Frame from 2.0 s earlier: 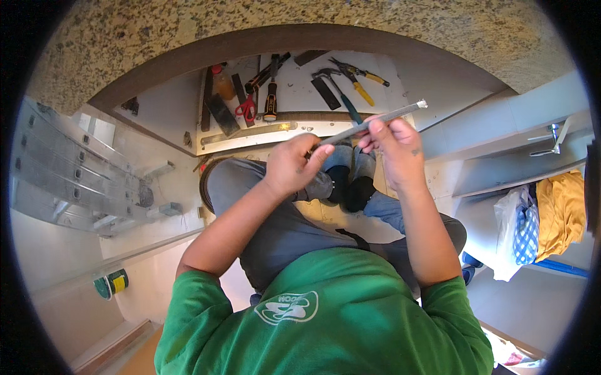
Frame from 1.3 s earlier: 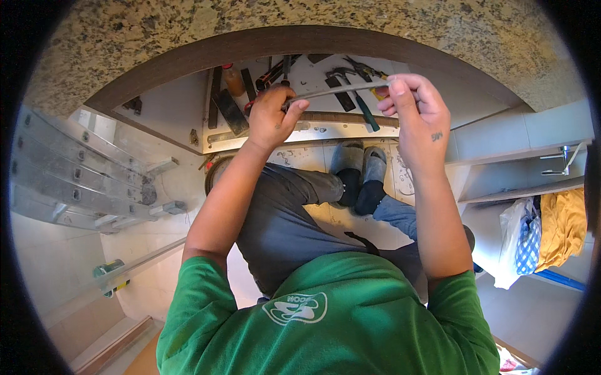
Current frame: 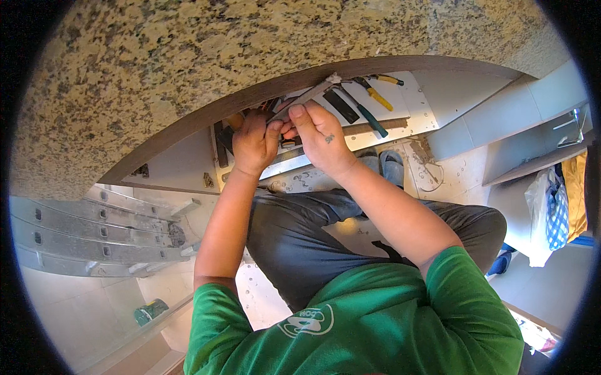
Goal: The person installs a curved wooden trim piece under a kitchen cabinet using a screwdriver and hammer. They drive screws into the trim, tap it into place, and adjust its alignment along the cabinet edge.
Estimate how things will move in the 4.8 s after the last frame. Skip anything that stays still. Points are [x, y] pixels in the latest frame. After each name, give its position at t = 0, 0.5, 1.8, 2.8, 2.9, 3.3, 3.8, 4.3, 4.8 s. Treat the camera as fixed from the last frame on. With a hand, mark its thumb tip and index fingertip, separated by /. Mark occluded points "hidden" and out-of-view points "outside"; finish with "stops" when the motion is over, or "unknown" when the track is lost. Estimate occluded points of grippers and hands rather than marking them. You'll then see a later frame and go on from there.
metal file with black handle: [289, 106] [297, 99] [317, 93] [341, 87] [333, 91] [321, 92] [335, 87] [336, 92] [331, 89]
left hand: [276, 123]/[270, 118] [277, 111]/[271, 95] [297, 105]/[292, 93] [322, 98]/[314, 88] [318, 103]/[311, 93] [306, 101]/[302, 90] [312, 99]/[311, 84] [321, 102]/[313, 93] [316, 97]/[313, 82]
right hand: [291, 107]/[283, 119] [302, 98]/[287, 108] [332, 90]/[307, 98] [357, 83]/[335, 94] [351, 87]/[330, 100] [336, 89]/[315, 96] [348, 86]/[328, 96] [354, 88]/[333, 99] [350, 83]/[327, 90]

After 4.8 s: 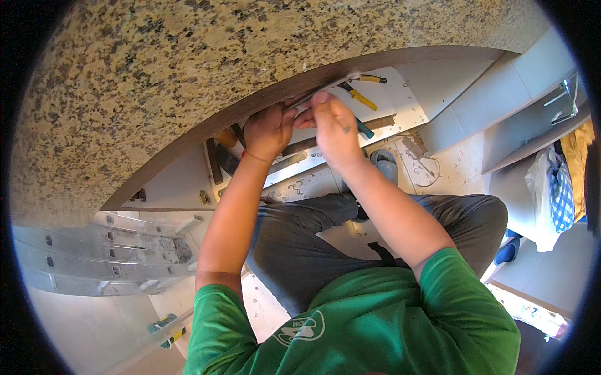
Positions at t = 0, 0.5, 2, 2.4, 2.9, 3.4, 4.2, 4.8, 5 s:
metal file with black handle: [302, 100] [319, 90] [308, 142] [293, 142] [300, 138] [268, 112] [299, 99] [300, 99] [287, 103]
left hand: [291, 109]/[286, 95] [301, 101]/[296, 87] [296, 156]/[294, 159] [293, 153]/[285, 151] [300, 146]/[286, 147] [268, 116]/[256, 100] [293, 112]/[279, 93] [298, 107]/[285, 90] [289, 107]/[279, 95]
right hand: [317, 93]/[298, 102] [330, 88]/[315, 97] [331, 139]/[323, 146] [341, 141]/[332, 142] [307, 139]/[305, 140] [271, 112]/[269, 118] [304, 96]/[285, 114] [309, 94]/[295, 104] [297, 99]/[285, 107]

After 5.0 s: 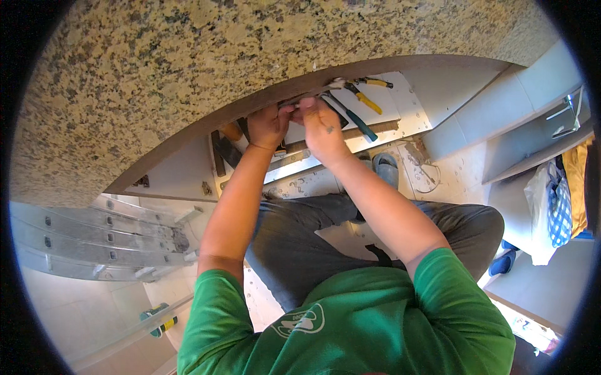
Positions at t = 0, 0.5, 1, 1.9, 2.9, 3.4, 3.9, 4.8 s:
metal file with black handle: [295, 100] [335, 89] [336, 87] [292, 101] [289, 105] [290, 104] [310, 93] [341, 85]
left hand: [296, 105]/[288, 92] [324, 98]/[313, 81] [328, 98]/[317, 80] [289, 111]/[275, 94] [295, 112]/[279, 99] [298, 110]/[283, 97] [310, 105]/[292, 89] [337, 95]/[323, 77]
right hand: [305, 97]/[292, 104] [346, 87]/[324, 95] [351, 86]/[329, 92] [302, 100]/[285, 111] [296, 101]/[281, 114] [296, 100]/[286, 110] [319, 94]/[305, 106] [353, 83]/[337, 95]

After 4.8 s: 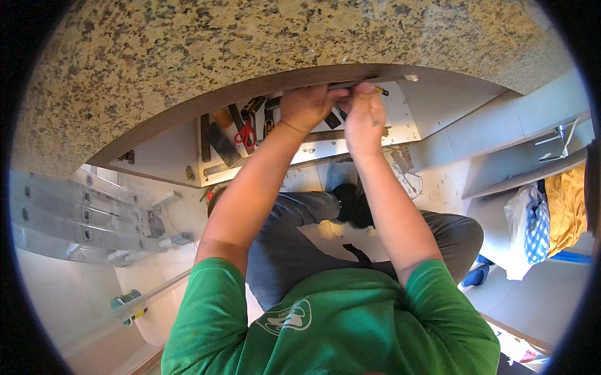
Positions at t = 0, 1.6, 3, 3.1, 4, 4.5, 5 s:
metal file with black handle: [346, 85] [378, 206] [322, 139] [313, 133] [277, 103] [290, 99] [287, 101]
left hand: [339, 94]/[328, 75] [338, 146]/[346, 135] [306, 166]/[297, 152] [308, 155]/[303, 145] [271, 113]/[264, 111] [282, 106]/[274, 106] [285, 111]/[278, 111]
right hand: [359, 84]/[340, 95] [374, 220]/[367, 226] [327, 134]/[318, 130] [317, 132]/[309, 127] [270, 109]/[279, 109] [284, 104]/[291, 99] [284, 105]/[290, 102]

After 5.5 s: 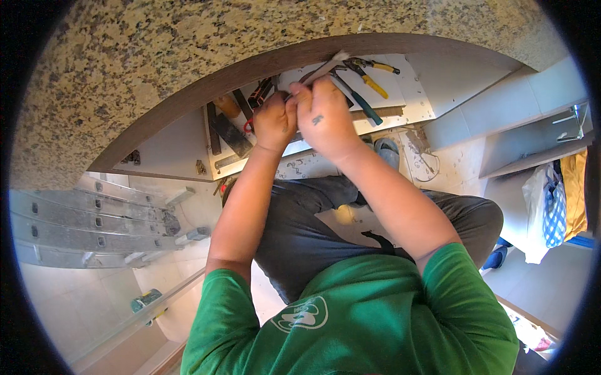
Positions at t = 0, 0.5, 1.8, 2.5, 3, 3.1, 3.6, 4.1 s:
metal file with black handle: [304, 82] [311, 79] [414, 133] [429, 214] [418, 203] [414, 202] [410, 202] [419, 202]
left hand: [298, 92]/[289, 95] [302, 92]/[291, 93] [353, 124]/[355, 91] [382, 80]/[413, 57] [279, 114]/[290, 75] [290, 113]/[299, 73] [348, 98]/[368, 64] [311, 118]/[306, 100]
right hand: [297, 88]/[307, 82] [299, 87]/[308, 86] [449, 109]/[439, 116] [455, 179]/[443, 189] [431, 185]/[417, 193] [425, 184]/[412, 193] [423, 184]/[410, 192] [437, 172]/[423, 197]

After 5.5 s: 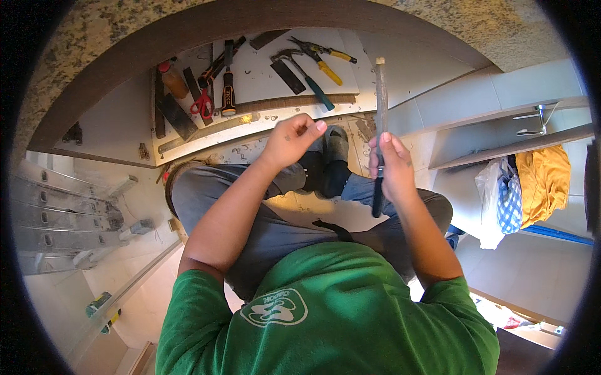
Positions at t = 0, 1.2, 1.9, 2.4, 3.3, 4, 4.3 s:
metal file with black handle: [381, 139] [283, 55] [324, 50] [325, 51] [321, 48] [324, 50] [301, 61]
left hand: [323, 129]/[315, 135] [266, 70]/[257, 66] [294, 61]/[283, 53] [296, 65]/[286, 58] [289, 65]/[280, 58] [296, 64]/[284, 59] [284, 74]/[273, 72]
right hand: [384, 133]/[372, 144] [275, 59]/[279, 60] [307, 49]/[310, 51] [310, 52]/[314, 52] [304, 51]/[307, 53] [313, 49]/[318, 50] [300, 62]/[302, 59]

